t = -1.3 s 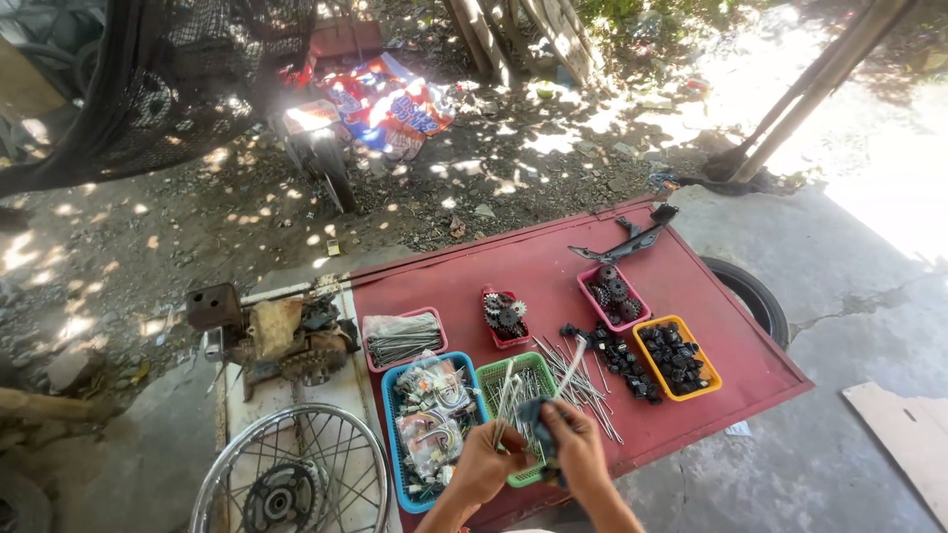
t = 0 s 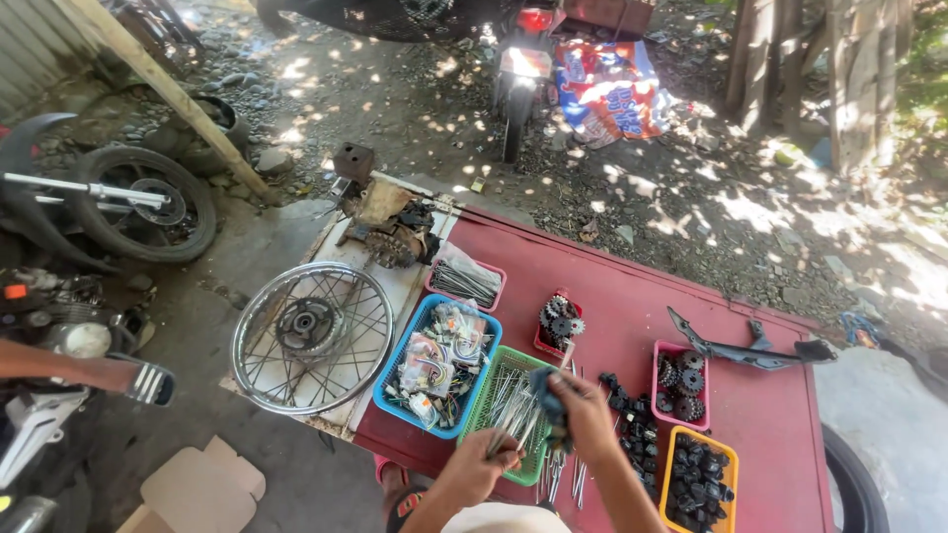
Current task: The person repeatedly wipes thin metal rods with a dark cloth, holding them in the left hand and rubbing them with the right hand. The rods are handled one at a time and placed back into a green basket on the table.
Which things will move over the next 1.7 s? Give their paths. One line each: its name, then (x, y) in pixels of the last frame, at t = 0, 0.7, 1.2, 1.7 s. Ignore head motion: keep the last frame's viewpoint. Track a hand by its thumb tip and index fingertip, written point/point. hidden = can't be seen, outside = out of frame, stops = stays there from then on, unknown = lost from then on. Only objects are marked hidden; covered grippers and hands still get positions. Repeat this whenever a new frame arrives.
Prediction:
dark cloth: (551, 406) (529, 413) (528, 433) (582, 380)
bunch of thin metal rods: (510, 419) (508, 381) (517, 381) (507, 399)
single thin metal rod: (564, 364) (576, 390) (590, 420) (534, 410)
left hand: (515, 460)/(517, 461) (496, 426)/(495, 422) (504, 437)/(499, 421) (504, 435)/(508, 440)
right hand: (557, 378)/(540, 372) (548, 401)/(538, 397) (556, 426)/(546, 413) (601, 369)/(590, 370)

